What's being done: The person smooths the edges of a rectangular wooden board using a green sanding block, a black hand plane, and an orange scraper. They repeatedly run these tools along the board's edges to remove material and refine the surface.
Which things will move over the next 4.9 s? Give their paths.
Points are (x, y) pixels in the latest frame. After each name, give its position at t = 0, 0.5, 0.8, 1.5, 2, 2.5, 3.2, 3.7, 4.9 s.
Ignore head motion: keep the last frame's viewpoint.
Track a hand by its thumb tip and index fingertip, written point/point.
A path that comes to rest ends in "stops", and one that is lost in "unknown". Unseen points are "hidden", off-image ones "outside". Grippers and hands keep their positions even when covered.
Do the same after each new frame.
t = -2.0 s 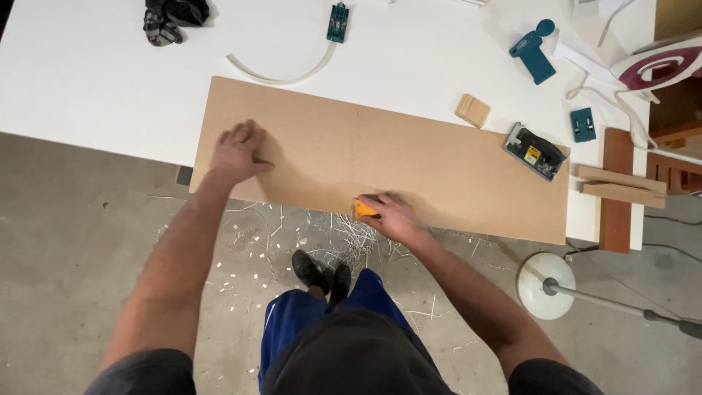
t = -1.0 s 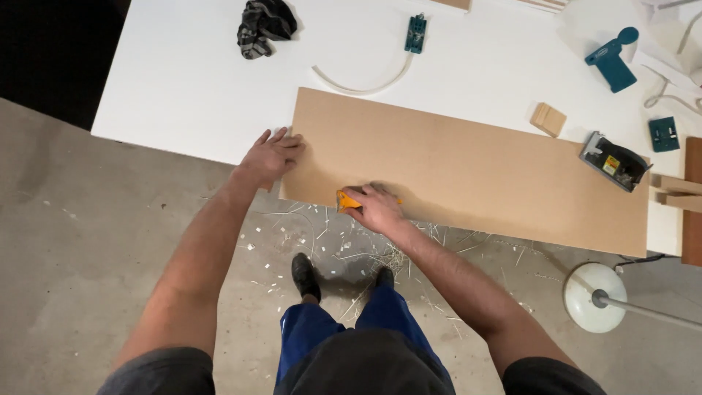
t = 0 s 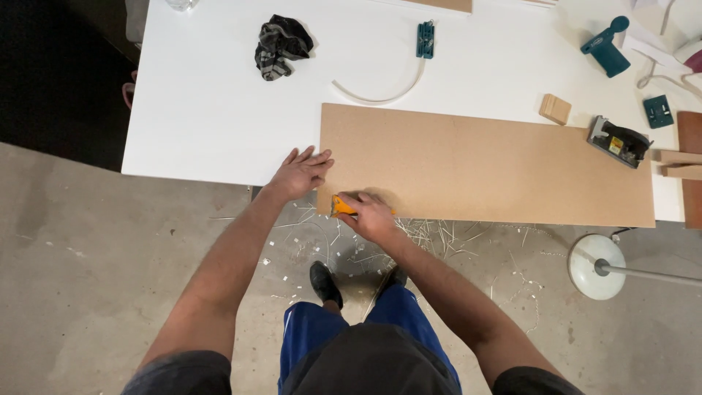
orange scraper: (348, 206) (342, 212) (337, 213) (363, 231) (396, 238) (418, 240) (370, 219) (340, 211) (478, 90)
left hand: (323, 181)/(332, 163) (322, 183)/(332, 163) (322, 183)/(332, 164) (350, 227)/(348, 227) (333, 227)/(334, 209) (319, 239)/(322, 206) (296, 209)/(297, 203) (311, 191)/(315, 196) unknown
right hand: (337, 217)/(336, 193) (330, 219)/(333, 197) (326, 219)/(331, 197) (360, 243)/(366, 222) (392, 245)/(400, 231) (413, 248)/(422, 237) (366, 226)/(365, 207) (333, 218)/(336, 200) (473, 102)/(474, 100)

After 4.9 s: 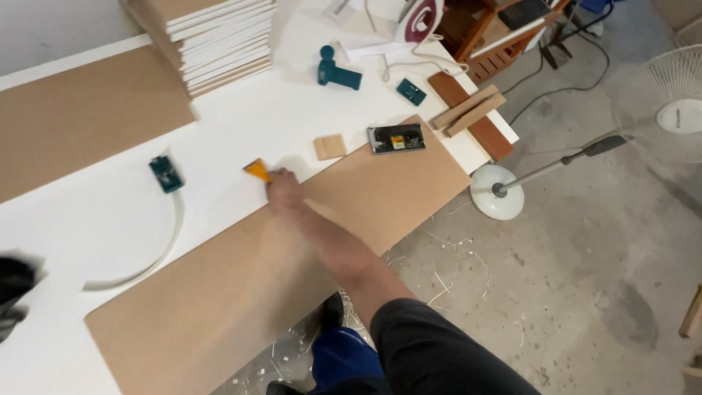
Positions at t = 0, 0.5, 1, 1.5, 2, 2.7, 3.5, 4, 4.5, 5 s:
orange scraper: (261, 172) (242, 168) stops
black hand sander: (396, 138) (392, 136) (421, 168) (395, 353) outside (242, 379) (217, 383) (249, 358) (234, 364) (220, 372)
right hand: (267, 183)/(270, 177) (399, 141)/(393, 124) (426, 170)/(416, 165) (411, 348)/(404, 343) outside (259, 372)/(258, 374) (230, 377)/(239, 382) (259, 350)/(268, 356) (246, 354)/(255, 360) (235, 362)/(248, 361)

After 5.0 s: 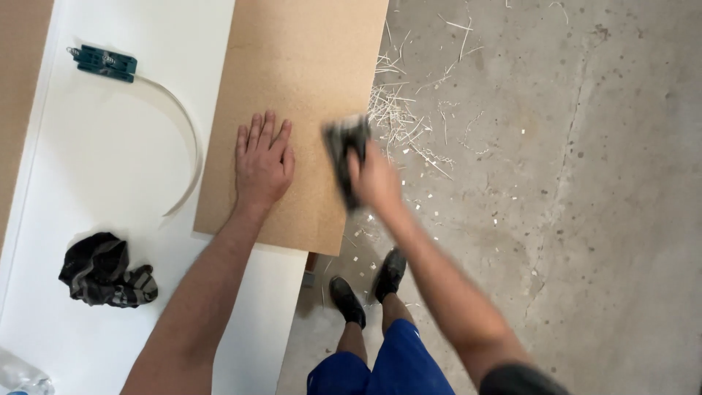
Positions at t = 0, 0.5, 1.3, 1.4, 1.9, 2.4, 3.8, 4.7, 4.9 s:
black hand sander: (348, 161) (346, 235) (332, 216) (334, 226) (356, 188) (363, 149) (365, 118) (387, 40) outside
left hand: (289, 147)/(289, 123) (288, 148)/(286, 122) (279, 149)/(276, 123) (281, 149)/(278, 124) (309, 162)/(286, 120) (313, 170)/(288, 122) (308, 22)/(295, 6) outside outside
right hand: (352, 152)/(362, 148) (355, 218)/(358, 213) (329, 207)/(342, 205) (330, 222)/(343, 217) (365, 167)/(369, 173) (371, 134)/(374, 138) (370, 104)/(374, 102) (396, 8)/(398, 24) outside

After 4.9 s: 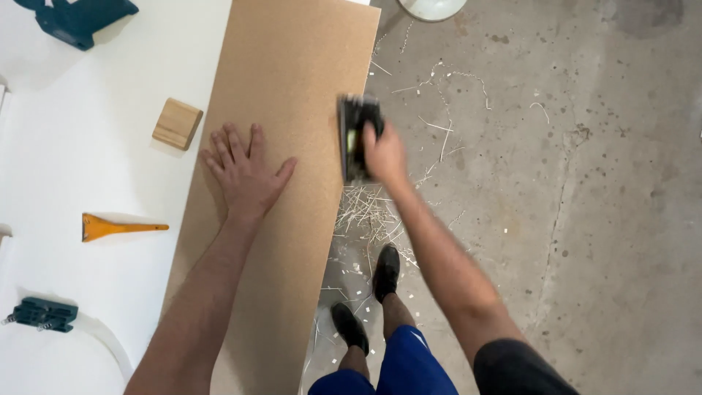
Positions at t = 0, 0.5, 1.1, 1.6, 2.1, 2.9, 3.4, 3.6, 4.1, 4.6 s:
black hand sander: (360, 139) (353, 130) (355, 115) (364, 109) (359, 138) (358, 86) (358, 118) (367, 84) (373, 48) (366, 86)
left hand: (294, 163)/(255, 126) (292, 161)/(255, 128) (292, 162)/(256, 128) (298, 170)/(265, 132) (295, 175)/(265, 135) (292, 170)/(267, 132) (331, 14)/outside (333, 19)/(321, 3) (333, 19)/(322, 1) (327, 14)/(321, 3)
right hand: (363, 138)/(371, 143) (349, 129)/(361, 132) (358, 113)/(364, 115) (375, 103)/(372, 114) (367, 116)/(368, 123) (354, 76)/(366, 84) (368, 101)/(368, 113) (378, 71)/(377, 85) (381, 40)/(379, 56) (367, 69)/(375, 81)

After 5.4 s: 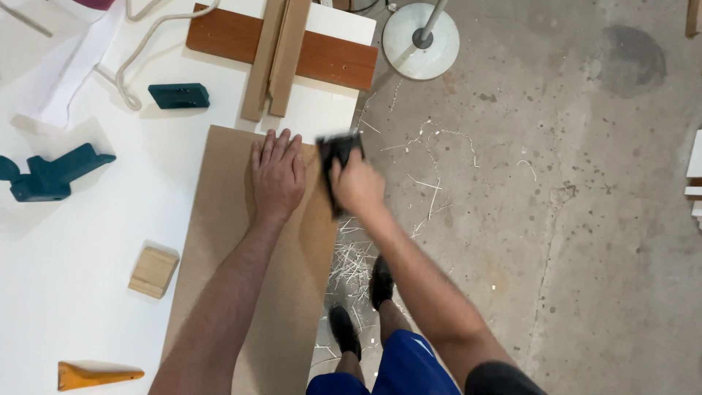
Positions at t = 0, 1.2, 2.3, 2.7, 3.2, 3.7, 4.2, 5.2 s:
black hand sander: (340, 171) (354, 168) (303, 330) (326, 239) (314, 317) outside outside outside
left hand: (298, 152)/(300, 135) (300, 157)/(298, 140) (258, 186)/(263, 169) outside outside outside outside outside
right hand: (331, 175)/(347, 179) (357, 165)/(357, 176) (302, 332)/(317, 322) (319, 236)/(332, 228) (303, 324)/(318, 306) outside outside outside

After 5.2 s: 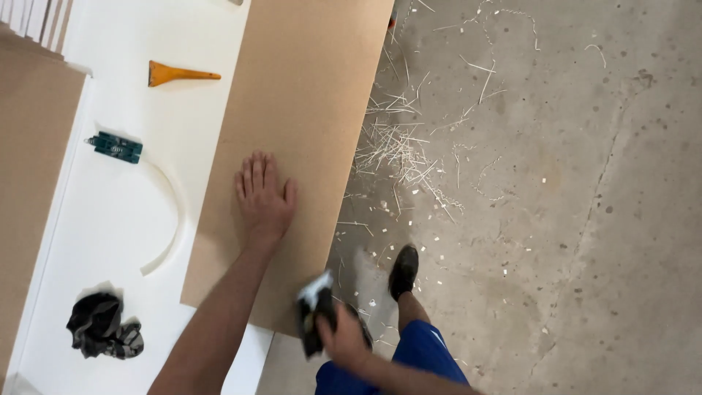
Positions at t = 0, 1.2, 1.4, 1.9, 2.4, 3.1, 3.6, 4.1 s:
black hand sander: (316, 315) (391, 11) (382, 50) outside outside outside outside outside
left hand: (288, 183)/(268, 157) (287, 160)/(272, 147) (316, 8)/outside outside outside outside stops
right hand: (326, 303)/(330, 294) outside/(402, 1) (388, 29)/(397, 47) outside outside outside outside outside

